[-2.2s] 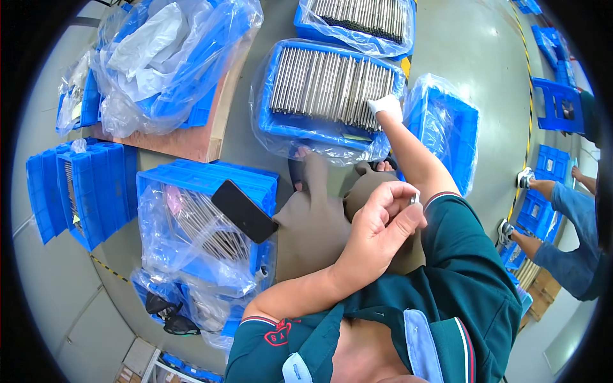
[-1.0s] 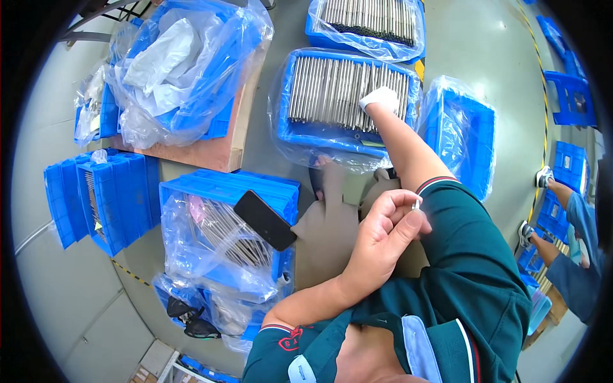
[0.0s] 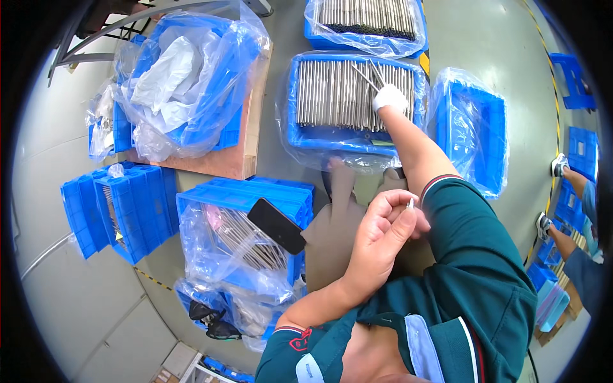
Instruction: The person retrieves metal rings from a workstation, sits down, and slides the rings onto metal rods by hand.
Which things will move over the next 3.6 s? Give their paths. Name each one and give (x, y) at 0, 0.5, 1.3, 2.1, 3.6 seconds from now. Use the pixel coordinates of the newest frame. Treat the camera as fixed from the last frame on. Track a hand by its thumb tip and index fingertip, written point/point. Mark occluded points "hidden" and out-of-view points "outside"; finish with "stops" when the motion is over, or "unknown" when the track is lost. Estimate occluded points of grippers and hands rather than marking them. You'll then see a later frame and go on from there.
small metal ring: (411, 204) (416, 186) (371, 196) (376, 279) (332, 269)
bunch of metal rods: (374, 81) (395, 91) (433, 220) (418, 279) (426, 252)
left hand: (411, 210)/(417, 198) (413, 190)/(420, 183) (359, 194)/(386, 190) (356, 291)/(384, 268) (338, 282)/(349, 253)
right hand: (386, 91)/(387, 94) (390, 98)/(394, 112) (421, 248)/(414, 234) (421, 299)/(420, 285) (440, 278)/(445, 269)

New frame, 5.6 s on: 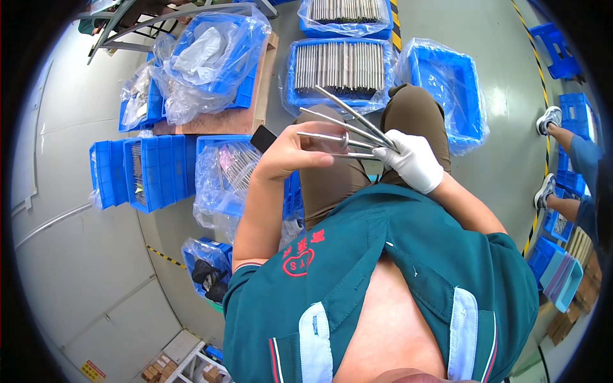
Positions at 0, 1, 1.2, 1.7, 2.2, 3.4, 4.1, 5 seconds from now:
small metal ring: (345, 140) (298, 127) (303, 122) (313, 129) (341, 144) (315, 122) (279, 98) hidden
bunch of metal rods: (356, 136) (363, 145) (359, 145) (357, 147) (349, 151) (350, 164) (349, 152) (386, 106)
left hand: (330, 160)/(340, 131) (286, 130)/(291, 126) (297, 129)/(298, 122) (304, 134)/(304, 120) (336, 158)/(344, 134) (315, 139)/(316, 109) (285, 108)/(294, 90) (332, 99)/(341, 108)
right hand: (376, 153)/(384, 151) (390, 160)/(394, 167) (385, 161)/(390, 169) (384, 162)/(390, 171) (377, 163)/(386, 175) (380, 175)/(388, 185) (380, 170)/(381, 175) (447, 59)/(424, 64)

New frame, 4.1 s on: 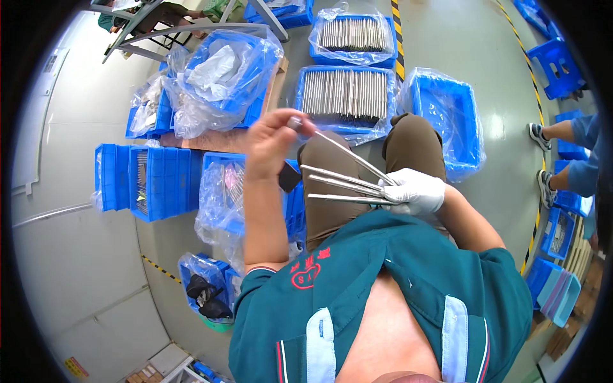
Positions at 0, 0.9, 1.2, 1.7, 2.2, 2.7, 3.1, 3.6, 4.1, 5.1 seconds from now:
small metal ring: (294, 124) hidden hidden hidden (321, 137) (354, 157) (320, 137) (317, 142) (321, 149) (351, 158)
bunch of metal rods: (354, 178) (390, 136) (369, 169) (371, 144) (372, 138) (368, 135) (372, 151) (370, 153) (367, 156) (356, 169)
left hand: (300, 134)/(308, 117) (340, 127)/(348, 136) (346, 115)/(342, 116) (293, 109)/(303, 106) (318, 141)/(324, 129) (350, 164)/(349, 145) (312, 141)/(320, 129) (315, 149)/(321, 132) (327, 160)/(329, 142) (343, 167)/(349, 146)
right hand: (382, 196)/(383, 201) (447, 94)/(427, 98) (391, 178)/(388, 196) (385, 169)/(387, 179) (400, 162)/(405, 158) (394, 163)/(399, 159) (400, 173)/(406, 175) (396, 177)/(401, 178) (391, 179)/(396, 179) (380, 185)/(392, 201)

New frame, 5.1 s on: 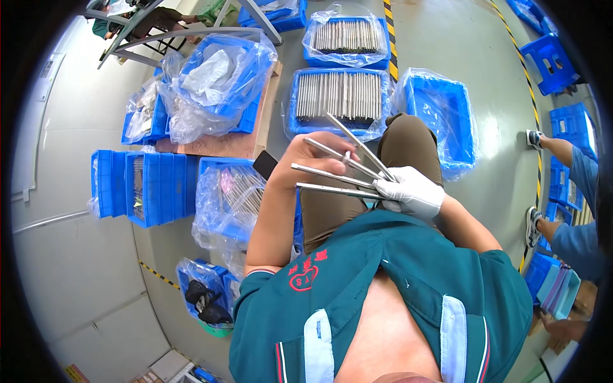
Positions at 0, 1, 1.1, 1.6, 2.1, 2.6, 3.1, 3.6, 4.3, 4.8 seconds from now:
small metal ring: (346, 158) (354, 156) (358, 149) (343, 97) (346, 104) (350, 101) (363, 112) (348, 114) (352, 112) (348, 103)
bunch of metal rods: (351, 169) (349, 183) (353, 178) (457, 105) (428, 161) (431, 164) hidden hidden hidden hidden
bunch of metal rods: hidden hidden hidden hidden hidden hidden hidden hidden (374, 95) (371, 80)
left hand: (337, 166)/(344, 146) (352, 168)/(361, 148) (347, 155)/(357, 137) (337, 97)/(347, 92) (343, 102)/(346, 103) (351, 100)/(351, 103) (362, 112)/(365, 111) (344, 114)/(355, 113) (348, 112)/(358, 109) (343, 103)/(353, 103)
right hand: (376, 184)/(388, 200) (377, 196)/(391, 210) (382, 195)/(392, 209) (465, 129)/(469, 129) (444, 166)/(446, 161) (429, 160)/(429, 162) (382, 105)/(387, 107) (367, 109)/(372, 110) (378, 107)/(382, 109) (373, 90)/(373, 101)

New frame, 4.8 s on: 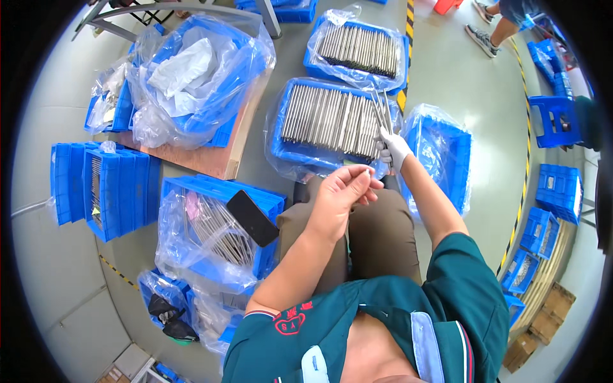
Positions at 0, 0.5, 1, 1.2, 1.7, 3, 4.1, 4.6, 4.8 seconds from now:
small metal ring: (368, 172) (348, 171) (343, 230) (336, 239) (347, 248) (351, 248) (336, 230) (359, 267) (316, 239)
bunch of metal rods: (383, 115) (409, 165) (390, 217) (388, 218) (388, 215) (377, 224) (371, 238) (372, 249) (377, 255)
left hand: (363, 174)/(373, 171) (338, 176)/(350, 168) (336, 239)/(346, 217) (330, 248)/(342, 225) (344, 260)/(352, 230) (345, 253)/(351, 234) (328, 235)/(339, 221) (354, 281)/(363, 255) (312, 251)/(323, 228)
right hand: (382, 128)/(378, 139) (409, 204)/(406, 205) (395, 254)/(400, 249) (393, 258)/(396, 255) (393, 257)/(397, 251) (379, 264)/(380, 263) (384, 274)/(388, 271) (382, 284)/(382, 277) (388, 285)/(387, 278)

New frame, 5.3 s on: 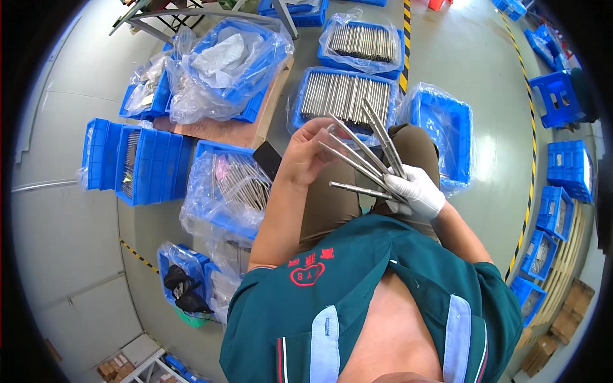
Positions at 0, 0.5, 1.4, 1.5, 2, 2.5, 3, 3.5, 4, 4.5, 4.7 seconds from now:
small metal ring: (329, 129) (320, 150) (350, 177) (350, 177) (310, 138) (312, 135) (329, 154) (347, 169) (338, 175) (336, 183) (333, 177)
bunch of metal rods: (372, 158) (364, 177) (359, 175) (359, 175) (360, 180) (364, 175) (361, 179) (363, 179) (352, 185) stops
left hand: (321, 130)/(336, 122) (313, 153)/(326, 143) (345, 186)/(355, 170) (345, 184)/(354, 169) (300, 143)/(318, 132) (303, 138)/(322, 129) (321, 158)/(335, 140) (338, 173)/(357, 155) (333, 179)/(345, 164) (331, 187)/(342, 172) (325, 184)/(337, 168)
right hand: (385, 180)/(385, 189) (380, 196)/(380, 202) (373, 194)/(373, 200) (373, 194)/(373, 199) (378, 199)/(378, 205) (383, 197)/(384, 205) (379, 199)/(376, 203) (373, 199)/(373, 207) (369, 195)/(365, 206) (365, 206)/(364, 209) (367, 202)/(366, 206)

